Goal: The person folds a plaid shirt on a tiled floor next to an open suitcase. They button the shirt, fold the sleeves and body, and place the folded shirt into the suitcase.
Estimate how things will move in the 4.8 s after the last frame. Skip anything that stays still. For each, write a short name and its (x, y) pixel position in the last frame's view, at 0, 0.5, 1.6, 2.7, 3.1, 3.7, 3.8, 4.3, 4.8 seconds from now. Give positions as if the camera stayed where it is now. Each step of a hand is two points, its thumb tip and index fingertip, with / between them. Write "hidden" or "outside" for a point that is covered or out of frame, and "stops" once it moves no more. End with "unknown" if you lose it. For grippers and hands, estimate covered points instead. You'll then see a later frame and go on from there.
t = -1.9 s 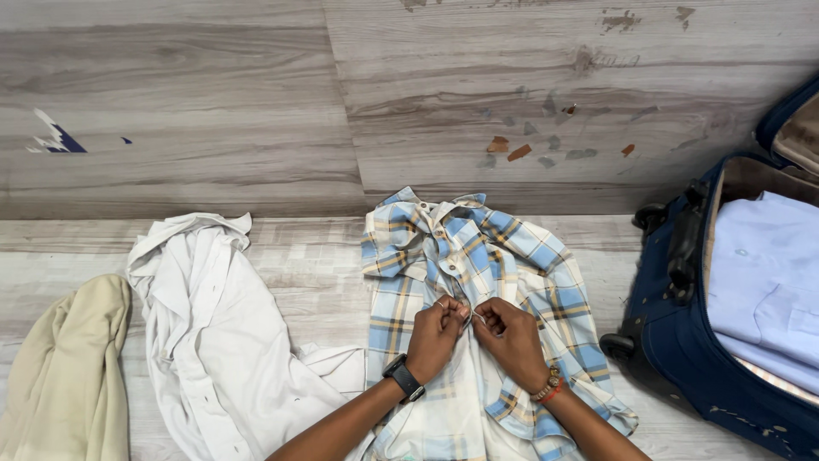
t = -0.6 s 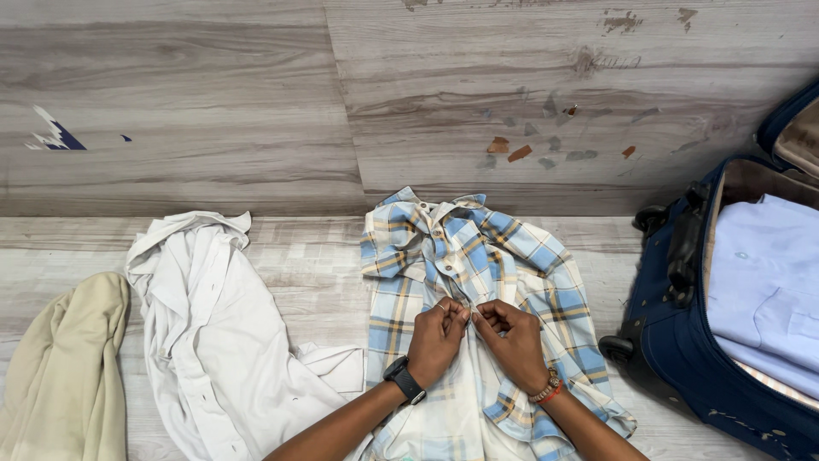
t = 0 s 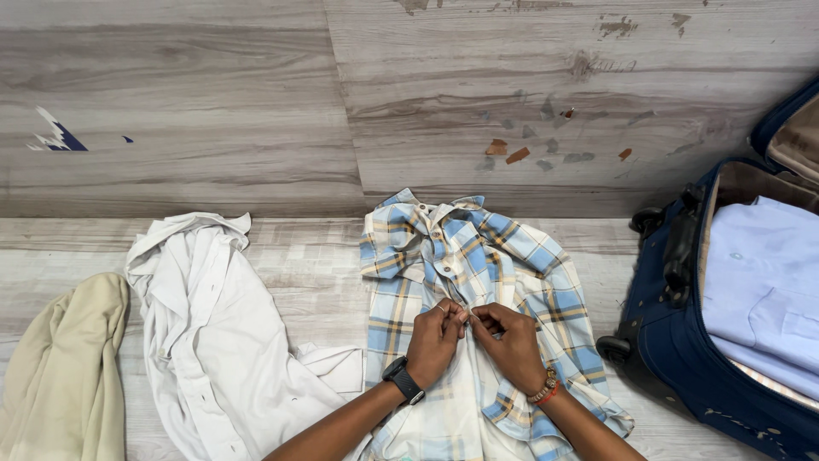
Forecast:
blue and cream plaid shirt: (481, 295) (481, 295) (482, 293) (481, 291) (478, 291) (479, 339) (479, 343) (474, 355) (474, 355)

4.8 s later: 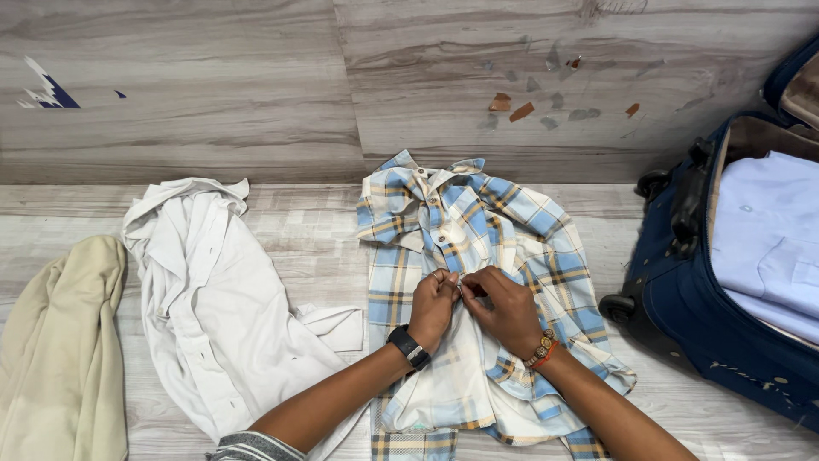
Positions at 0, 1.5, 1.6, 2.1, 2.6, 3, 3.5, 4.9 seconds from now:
blue and cream plaid shirt: (473, 314) (470, 311) (470, 311) (471, 311) (475, 312) (479, 316) (478, 315) (480, 296)
left hand: (455, 274)/(461, 289) (449, 271)/(453, 287) (450, 269)/(453, 287) (457, 273)/(455, 294) (445, 267)/(442, 272) (443, 316)/(443, 316) (442, 315)/(439, 311) (476, 323)/(476, 329)
right hand: (463, 291)/(468, 280) (464, 287)/(464, 279) (463, 286)/(464, 281) (465, 282)/(465, 287) (486, 319)/(490, 299) (508, 319)/(512, 315) (502, 321)/(502, 315) (487, 333)/(486, 324)

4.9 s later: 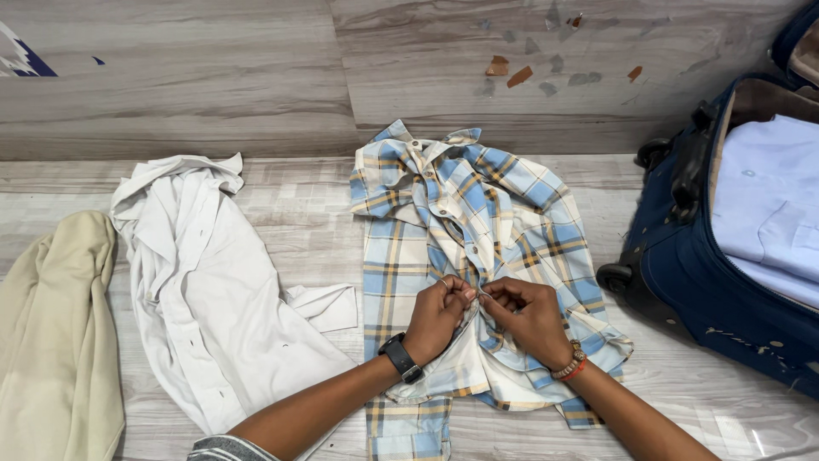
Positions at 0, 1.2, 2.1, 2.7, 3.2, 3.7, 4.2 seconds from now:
left hand: (471, 292)/(471, 298) (473, 298)/(474, 303) (468, 293)/(474, 311) (466, 223)/(466, 232) (454, 285)/(473, 273) (477, 295)/(467, 293) (459, 276)/(458, 278)
right hand: (483, 301)/(482, 293) (497, 292)/(488, 294) (480, 308)/(477, 304) (506, 287)/(514, 270) (479, 280)/(493, 270) (494, 260)/(506, 262) (501, 266)/(500, 266)

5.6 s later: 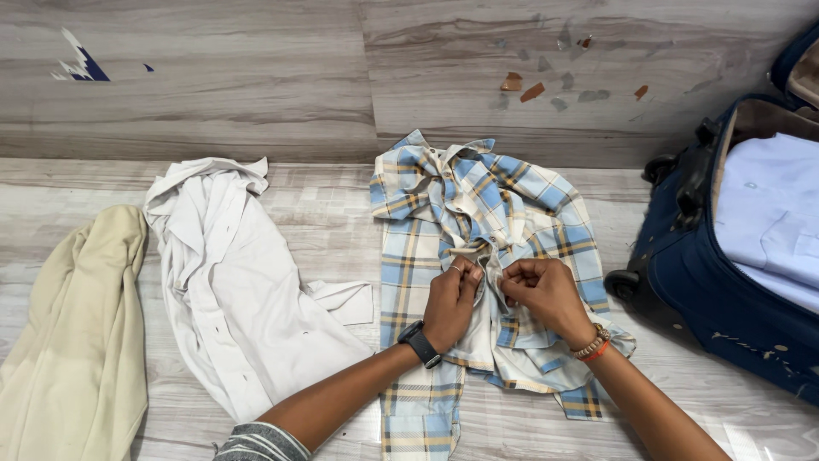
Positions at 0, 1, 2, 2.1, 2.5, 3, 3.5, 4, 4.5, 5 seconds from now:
left hand: (478, 267)/(473, 280) (483, 272)/(479, 282) (474, 269)/(478, 293) (482, 276)/(480, 295) (476, 276)/(480, 290) (472, 273)/(480, 289) (472, 268)/(477, 291) (490, 296)/(494, 289) (496, 289)/(497, 294) (490, 285)/(489, 291)
right hand: (504, 286)/(501, 284) (495, 285)/(495, 277) (489, 289)/(490, 280) (484, 292)/(489, 282) (481, 292)/(488, 282) (489, 285)/(491, 276) (479, 300)/(492, 284) (501, 285)/(500, 284) stops

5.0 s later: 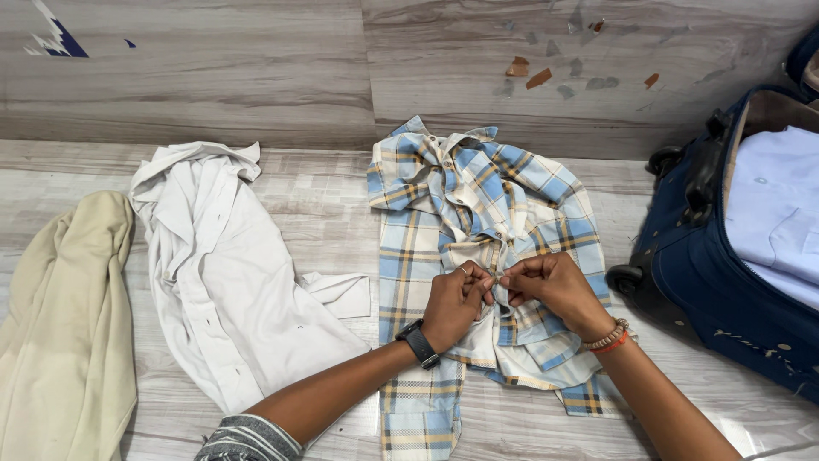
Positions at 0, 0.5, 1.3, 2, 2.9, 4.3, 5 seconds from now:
blue and cream plaid shirt: (488, 256) (487, 255) (487, 257) (488, 259) (466, 286) (485, 282) (483, 279)
left hand: (490, 279)/(490, 285) (485, 278)/(485, 288) (474, 275)/(482, 293) (484, 275)/(476, 281) (429, 149)/(408, 191) (434, 122)/(445, 150) (419, 121)/(425, 124)
right hand: (507, 281)/(504, 282) (502, 282)/(497, 279) (479, 295)/(484, 286) (495, 284)/(498, 276) (470, 182)/(489, 191) (533, 126)/(529, 133) (522, 129)/(511, 149)

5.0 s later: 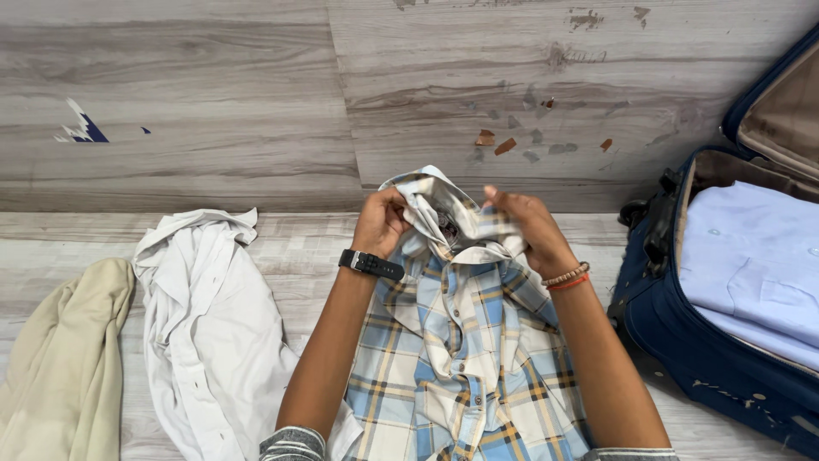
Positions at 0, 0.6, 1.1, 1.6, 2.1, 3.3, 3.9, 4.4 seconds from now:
blue and cream plaid shirt: (466, 336) (467, 334) (466, 334) (465, 335) (469, 335) (467, 331) (479, 233) (493, 233)
left hand: (402, 190)/(408, 192) (395, 177)/(401, 193) (404, 183)/(409, 180) (415, 193)/(418, 161) (416, 282)/(444, 199) (351, 172)/(355, 168) (211, 18)/(222, 29) outside
right hand: (492, 197)/(485, 214) (512, 201)/(510, 198) (501, 200)/(511, 189) (482, 235)/(498, 232) (528, 181)/(508, 185) (574, 183)/(567, 195) (726, 63)/(730, 33) unknown

